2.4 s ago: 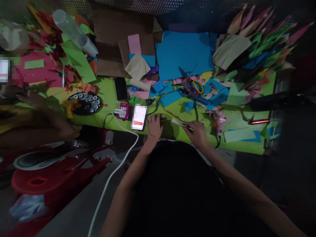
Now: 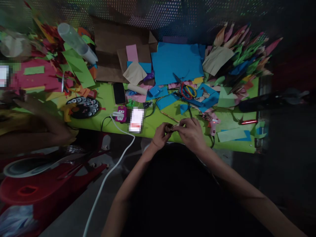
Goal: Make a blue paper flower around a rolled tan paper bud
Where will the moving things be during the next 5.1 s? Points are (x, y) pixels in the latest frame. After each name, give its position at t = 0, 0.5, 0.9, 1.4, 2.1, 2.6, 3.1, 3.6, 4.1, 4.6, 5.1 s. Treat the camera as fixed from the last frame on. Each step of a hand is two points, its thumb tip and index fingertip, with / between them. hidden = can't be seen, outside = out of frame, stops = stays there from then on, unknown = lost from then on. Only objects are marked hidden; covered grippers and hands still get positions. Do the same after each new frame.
right hand: (179, 128)/(170, 129) (177, 128)/(172, 127) (175, 130)/(171, 129) (172, 133)/(168, 129) (172, 132)/(170, 128) (172, 131)/(169, 130) (172, 128)/(170, 129) (170, 131)/(169, 129) (172, 131)/(169, 125) (171, 133)/(167, 125) (170, 134)/(166, 129)

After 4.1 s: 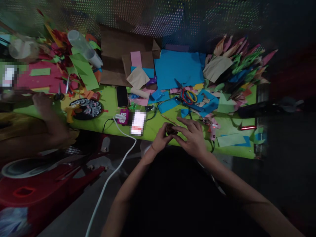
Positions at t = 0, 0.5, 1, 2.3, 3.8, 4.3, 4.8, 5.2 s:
small brown paper cone: (170, 130) (169, 130) (169, 130) (167, 128) (157, 124) stops
creased tan paper sheet: (138, 78) (138, 78) (138, 78) (138, 78) (138, 78) (134, 80) (149, 93) (166, 108)
left hand: (178, 133)/(173, 129) (177, 132)/(173, 129) (175, 134)/(173, 130) (174, 131)/(170, 129) (159, 130)/(158, 121) (155, 134)/(155, 123) (153, 108)/(147, 100) (162, 113)/(160, 111)

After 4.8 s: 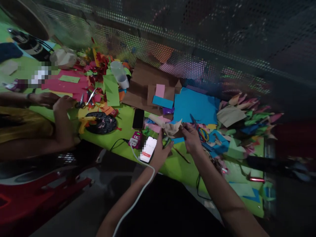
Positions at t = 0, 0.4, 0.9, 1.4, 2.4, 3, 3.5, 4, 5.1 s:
small brown paper cone: (169, 155) (169, 155) (169, 155) (169, 155) (169, 155) (169, 155) (169, 155) (169, 152) (184, 169)
creased tan paper sheet: (173, 128) (186, 147) (194, 162) (192, 163) (187, 220) (199, 198) (199, 140) (194, 152) (193, 174)
left hand: (172, 142)/(166, 131) (181, 149)/(177, 145) (186, 162)/(186, 161) (183, 166)/(186, 162) (192, 222)/(179, 230) (174, 194)/(173, 196) (172, 164)/(167, 154) (170, 155)/(168, 150) (188, 175)/(184, 163)
right hand: (179, 126)/(178, 127) (193, 148)/(191, 144) (193, 163)/(191, 155) (195, 165)/(195, 150) (186, 225)/(191, 225) (195, 204)/(192, 197) (190, 142)/(192, 142) (195, 151)/(193, 148) (194, 173)/(190, 172)

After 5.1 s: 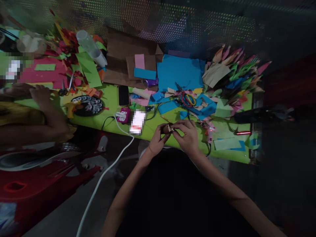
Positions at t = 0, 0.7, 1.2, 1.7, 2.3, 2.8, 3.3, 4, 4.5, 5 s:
right hand: (173, 129)/(170, 129) (170, 132)/(166, 131) (170, 136)/(164, 129) (166, 140)/(161, 134) (173, 138)/(165, 133) (170, 129)/(169, 130) (170, 129)/(170, 130) (170, 131)/(168, 129) (173, 131)/(169, 127) (167, 137)/(162, 132)

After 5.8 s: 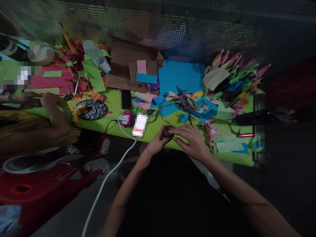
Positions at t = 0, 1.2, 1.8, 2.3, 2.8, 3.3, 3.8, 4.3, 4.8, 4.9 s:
small brown paper cone: (167, 132) (166, 132) (169, 130) (165, 130) (159, 130) (163, 130) hidden hidden hidden hidden
small blue paper strip: (185, 118) (185, 118) (185, 118) (185, 118) (185, 118) (186, 111) (176, 122) (172, 121) (169, 123) (168, 124)
left hand: (173, 137)/(171, 129) (171, 136)/(170, 130) (174, 134)/(172, 124) (170, 133)/(168, 126) (165, 132)/(159, 128) (166, 133)/(163, 122) (176, 127)/(175, 119) (173, 124)/(171, 120) (168, 124)/(168, 122) (167, 124)/(167, 122)
right hand: (173, 137)/(167, 133) (170, 138)/(166, 134) (171, 135)/(168, 127) (166, 136)/(162, 130) (188, 116)/(189, 111) (185, 112)/(187, 112) (176, 121)/(176, 119) (172, 121)/(176, 125) (171, 124)/(174, 124) (171, 124)/(173, 124)

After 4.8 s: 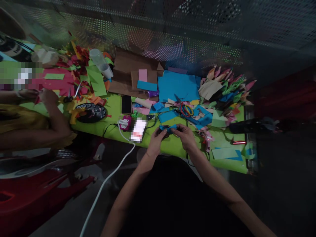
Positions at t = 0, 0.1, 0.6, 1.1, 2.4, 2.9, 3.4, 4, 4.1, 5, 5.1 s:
small brown paper cone: hidden hidden hidden hidden hidden hidden hidden (161, 137) (161, 137) (165, 130) (166, 130)
small blue paper strip: (168, 128) (167, 129) (167, 129) (164, 126) (171, 124) (169, 124) (169, 123) (203, 89) (192, 102) (171, 126) (172, 126)
left hand: (168, 129)/(167, 127) (167, 129)/(166, 127) (166, 128)/(165, 127) (164, 125)/(161, 125) (168, 127)/(167, 127) (167, 127)/(164, 126) (168, 128)/(168, 125) (162, 136)/(159, 129) (161, 140)/(159, 132) (172, 134)/(169, 126) (173, 135)/(169, 126)
right hand: (170, 129)/(173, 129) (170, 130)/(172, 129) (170, 127)/(172, 129) (169, 129)/(168, 127) (169, 127)/(172, 124) (167, 127)/(169, 124) (168, 126)/(170, 122) (195, 95)/(199, 95) (187, 103)/(192, 104) (170, 128)/(172, 127) (169, 129)/(171, 127)

